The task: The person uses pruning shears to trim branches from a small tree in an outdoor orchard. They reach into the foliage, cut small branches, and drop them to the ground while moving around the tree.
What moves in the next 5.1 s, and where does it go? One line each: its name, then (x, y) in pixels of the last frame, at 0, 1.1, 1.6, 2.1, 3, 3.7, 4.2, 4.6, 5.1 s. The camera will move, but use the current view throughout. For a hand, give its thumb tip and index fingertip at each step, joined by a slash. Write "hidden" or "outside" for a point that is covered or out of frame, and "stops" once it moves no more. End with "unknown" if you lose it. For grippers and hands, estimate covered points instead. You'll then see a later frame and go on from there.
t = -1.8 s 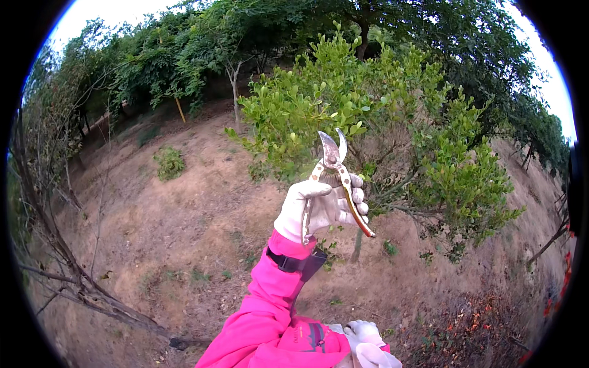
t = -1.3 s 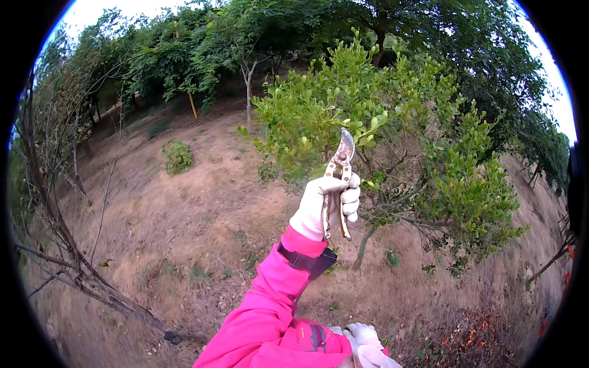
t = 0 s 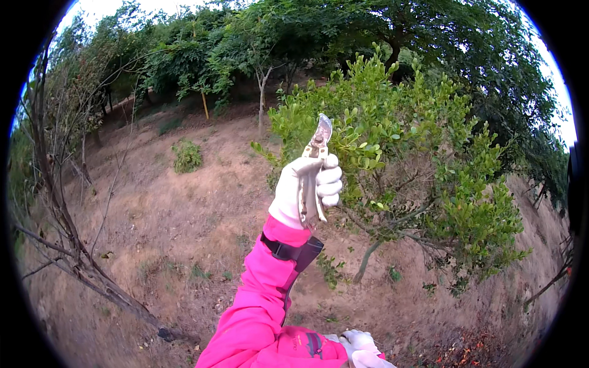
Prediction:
metal pruning shears with gold handles: (315, 158) (264, 181) (215, 220) (259, 238) (376, 277) (429, 328) (483, 311) (501, 291) (504, 276)
left hand: (314, 161)/(329, 167) (259, 183)/(269, 184) (208, 240)/(214, 213) (253, 255)/(261, 245) (376, 277)/(375, 283) (424, 335)/(427, 340) (477, 319)/(480, 326) (498, 296)/(500, 302) (501, 284)/(499, 289)
right hand: (340, 340)/(343, 337) (335, 333)/(339, 329) (335, 333)/(339, 331) (337, 338)/(341, 336) outside outside outside outside (412, 366)/outside

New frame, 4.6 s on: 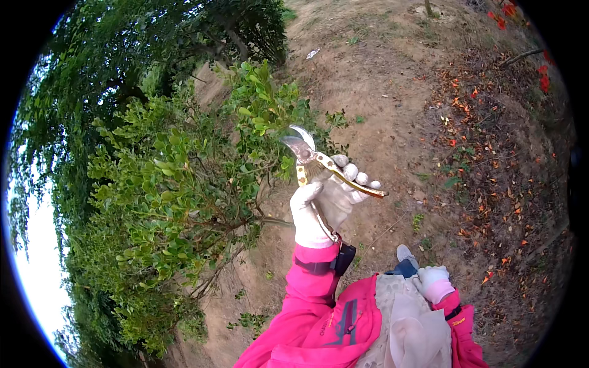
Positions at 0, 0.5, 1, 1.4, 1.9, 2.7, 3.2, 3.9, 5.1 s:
metal pruning shears with gold handles: (315, 168) (301, 144) (306, 160) (323, 158) (356, 138) (390, 158) (353, 210) (252, 206) (269, 230)
left hand: (313, 186)/(344, 160) (307, 159)/(324, 152) (321, 170)/(328, 165) (338, 163)/(349, 155) (384, 138)/(371, 124) (412, 174)/(381, 159) (391, 217)/(366, 189) (286, 211)/(270, 177) (325, 253)/(298, 202)
right hand: (415, 280)/(422, 278) (414, 246)/(421, 244) (410, 231)/(416, 226) (404, 210)/(407, 202) (419, 171)/(417, 170) (405, 139)/(398, 156) (380, 197)/(359, 174) (417, 177)/(410, 174) (424, 204)/(418, 204)

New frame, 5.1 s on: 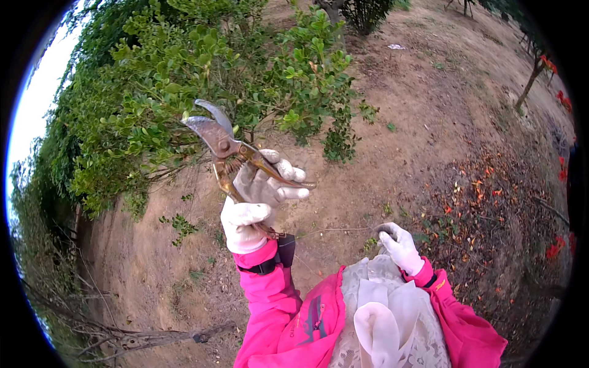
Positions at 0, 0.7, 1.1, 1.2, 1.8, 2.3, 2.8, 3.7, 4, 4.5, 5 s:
metal pruning shears with gold handles: (236, 161) (338, 200) (354, 156) (352, 153) (366, 152) (389, 157) (382, 106) (338, 56) (342, 54) (304, 2) (197, 25)
left hand: (265, 210)/(275, 153) (344, 225)/(352, 210) (364, 168)/(363, 161) (361, 162)/(361, 156) (377, 167)/(374, 160) (398, 167)/(399, 161) (404, 122)/(394, 109) (364, 65)/(353, 62) (373, 64)/(357, 56) (332, 12)/(303, 12) (197, 22)/(191, 21)
right hand: (382, 235)/(378, 230) (384, 244)/(390, 239) (413, 223)/(416, 220) (418, 220)/(421, 216) (428, 207)/(430, 205) (447, 206)/(445, 207) (438, 187)/(439, 184) (408, 139)/(406, 138) (402, 128)/(399, 126) (392, 116)/(388, 118) (384, 105)/(379, 107)

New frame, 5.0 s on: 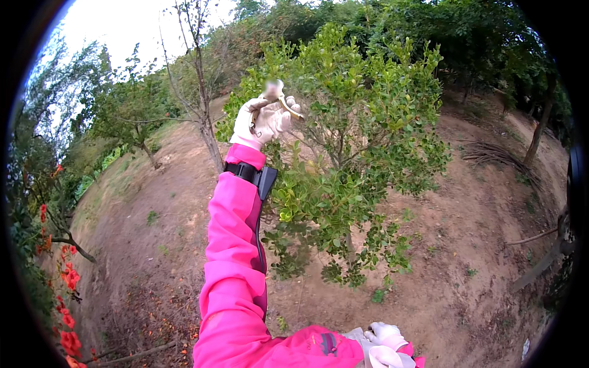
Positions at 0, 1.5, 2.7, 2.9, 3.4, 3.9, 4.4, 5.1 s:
metal pruning shears with gold handles: (272, 99) (241, 87) (210, 78) (205, 161) (345, 291) (341, 266) (363, 268) (369, 264)
left hand: (264, 99)/(283, 89) (230, 109)/(229, 106) (215, 90)/(227, 83) (201, 200)/(238, 167) (331, 321)/(351, 303) (337, 285)/(340, 277) (362, 283)/(360, 283) (365, 282)/(364, 277)
right hand: (366, 334)/(372, 330) (350, 334)/(358, 330) (354, 340)/(361, 338) (361, 340)/(367, 337) (368, 340)/(374, 338) (370, 346)/(377, 343) stops

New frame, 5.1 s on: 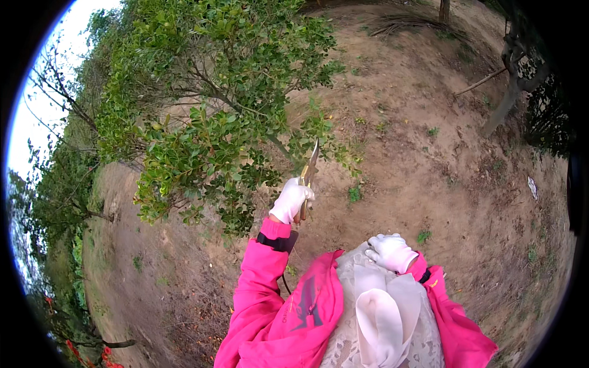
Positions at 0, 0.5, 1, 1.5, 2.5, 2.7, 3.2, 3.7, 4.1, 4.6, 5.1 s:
metal pruning shears with gold handles: (307, 175) (359, 222) (361, 212) (341, 208) (276, 224) (279, 232) (272, 241) (295, 187) (333, 89) (351, 6) (358, 34)
left hand: (314, 194)/(312, 190) (360, 241)/(364, 236) (364, 232)/(371, 221) (350, 207)/(357, 206) (282, 218)/(283, 219) (289, 232)/(290, 233) (270, 262)/(285, 248) (295, 213)/(313, 195) (342, 106)/(355, 99) (367, 12)/(372, 16) (368, 40)/(376, 43)
right hand: (368, 253)/(375, 248) (385, 248)/(391, 242) (401, 245)/(405, 240) (402, 240)/(405, 234) (373, 236)/(375, 228) (368, 238)/(371, 231) (343, 242)/(351, 236) (355, 221)/(361, 216) (389, 194)/(393, 190) (425, 168)/(426, 168) (406, 155)/(410, 155)

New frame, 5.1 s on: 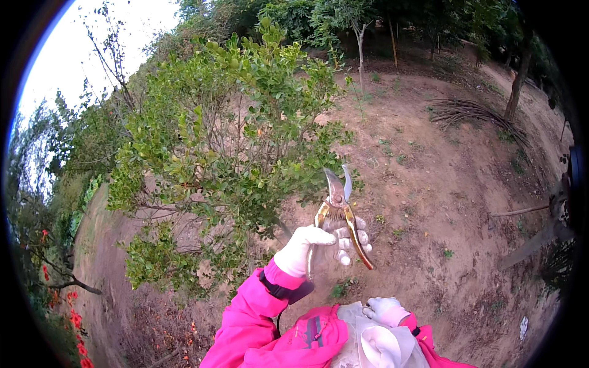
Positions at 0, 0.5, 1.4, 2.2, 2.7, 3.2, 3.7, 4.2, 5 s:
metal pruning shears with gold handles: (336, 213) (295, 154) (279, 88) (308, 68) (285, 72) (318, 109) (255, 129) (250, 124) (289, 179)
left hand: (331, 239)/(362, 223) (299, 176)/(324, 159) (285, 86)/(292, 81) (298, 55)/(310, 55) (283, 63)/(289, 62) (327, 119)/(344, 108) (262, 151)/(244, 150) (254, 139)/(237, 141) (318, 201)/(316, 170)
right hand: (363, 311)/(372, 308) (354, 294)/(360, 290) (380, 278)/(385, 273) (377, 284)/(382, 277) (377, 286)/(382, 279) (375, 287)/(380, 281) (373, 287)/(378, 280) (375, 283)/(379, 278) (378, 287)/(382, 281)

